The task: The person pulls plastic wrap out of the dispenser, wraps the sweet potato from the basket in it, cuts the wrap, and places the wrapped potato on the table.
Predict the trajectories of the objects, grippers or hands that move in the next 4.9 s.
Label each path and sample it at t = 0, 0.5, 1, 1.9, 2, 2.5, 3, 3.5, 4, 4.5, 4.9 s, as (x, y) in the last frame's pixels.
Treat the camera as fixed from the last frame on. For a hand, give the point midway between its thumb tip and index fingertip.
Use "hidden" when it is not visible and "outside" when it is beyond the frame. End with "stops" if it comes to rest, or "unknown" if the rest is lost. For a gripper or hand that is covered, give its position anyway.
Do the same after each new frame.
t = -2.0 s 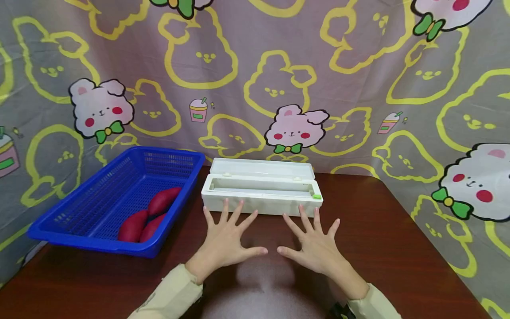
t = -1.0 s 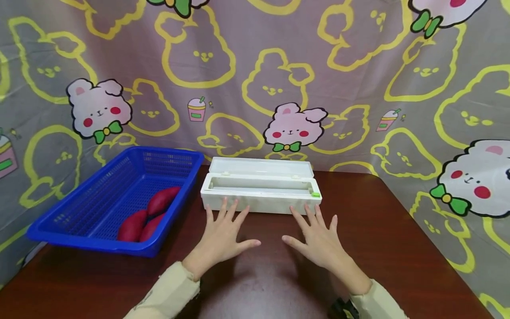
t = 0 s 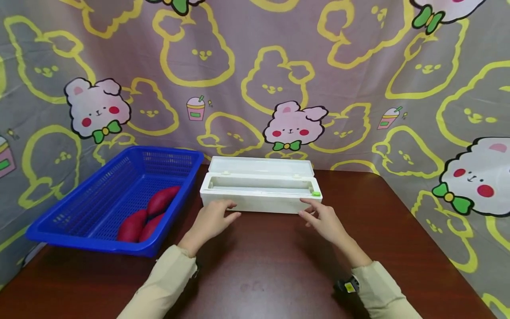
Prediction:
left hand: (238, 210) (233, 193) (229, 184) (228, 193) (228, 193) (228, 192) (227, 192) (227, 186) (225, 185) (223, 181) (223, 175)
right hand: (299, 208) (301, 194) (302, 191) (303, 195) (303, 195) (303, 194) (302, 192) (301, 189) (302, 187) (301, 184) (302, 179)

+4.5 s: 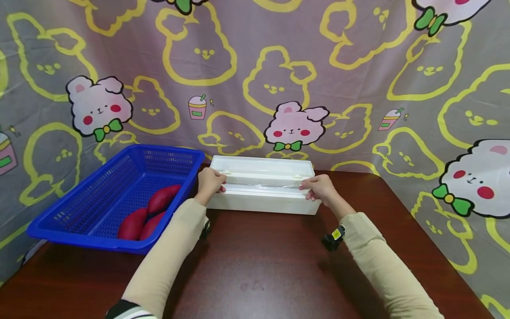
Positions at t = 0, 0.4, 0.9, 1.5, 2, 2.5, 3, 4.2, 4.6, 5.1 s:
clear plastic wrap sheet: (264, 183) (263, 183) (264, 181) (265, 178) (265, 175) (265, 172) (265, 171) (266, 166) (267, 164) (267, 162)
left hand: (224, 180) (224, 174) (224, 167) (223, 159) (223, 153) (222, 149) (223, 145) (223, 137) (223, 134) (223, 130)
right hand: (302, 185) (303, 179) (306, 174) (310, 166) (311, 161) (314, 156) (316, 153) (320, 145) (321, 141) (323, 138)

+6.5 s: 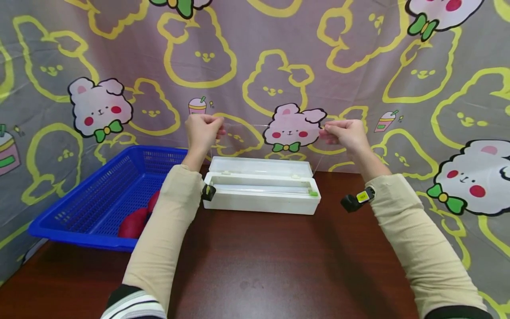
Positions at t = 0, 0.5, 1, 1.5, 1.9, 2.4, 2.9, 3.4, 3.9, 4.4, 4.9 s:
clear plastic wrap sheet: (267, 156) (267, 153) (268, 151) (268, 149) (267, 149) (267, 156) (268, 167) (266, 183) (268, 201) (268, 225) (266, 240)
left hand: (222, 119) (221, 113) (220, 108) (219, 105) (218, 108) (217, 122) (213, 144) (208, 169) (207, 201) (208, 241) (210, 261)
right hand: (324, 125) (325, 120) (326, 115) (326, 111) (327, 113) (332, 123) (338, 142) (342, 174) (344, 204) (338, 234) (326, 257)

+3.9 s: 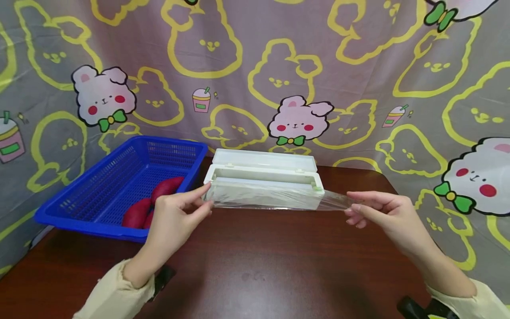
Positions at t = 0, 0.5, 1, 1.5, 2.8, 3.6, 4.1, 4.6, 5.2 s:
clear plastic wrap sheet: (273, 198) (273, 221) (269, 235) (267, 234) stops
left hand: (211, 195) (212, 235) (214, 254) (215, 257) (216, 263) (216, 256) (212, 242) (204, 219) (186, 184)
right hand: (351, 201) (343, 231) (330, 253) (322, 261) (313, 262) stops

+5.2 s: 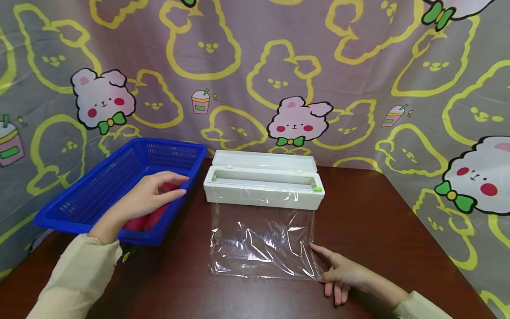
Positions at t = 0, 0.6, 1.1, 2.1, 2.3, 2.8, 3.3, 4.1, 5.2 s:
left hand: (186, 186) (167, 177) (147, 176) (149, 141) (150, 142) (153, 152) (152, 158) (157, 168) (158, 188)

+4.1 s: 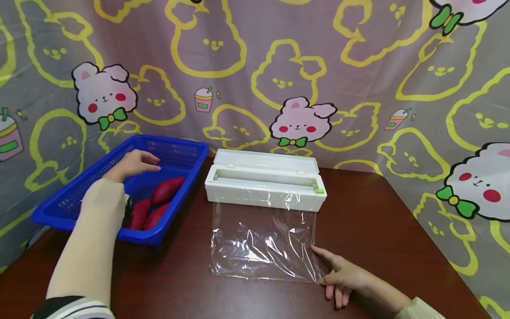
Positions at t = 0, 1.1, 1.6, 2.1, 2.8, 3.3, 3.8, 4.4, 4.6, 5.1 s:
red sweet potato: (167, 190) (167, 190) (167, 189) (167, 190) (166, 183) (160, 177) (160, 166) (182, 158) (199, 160) (234, 171)
left hand: (158, 166) (159, 186) (158, 188) (158, 189) (157, 182) (152, 176) (153, 164) (172, 157) (188, 158) (225, 168)

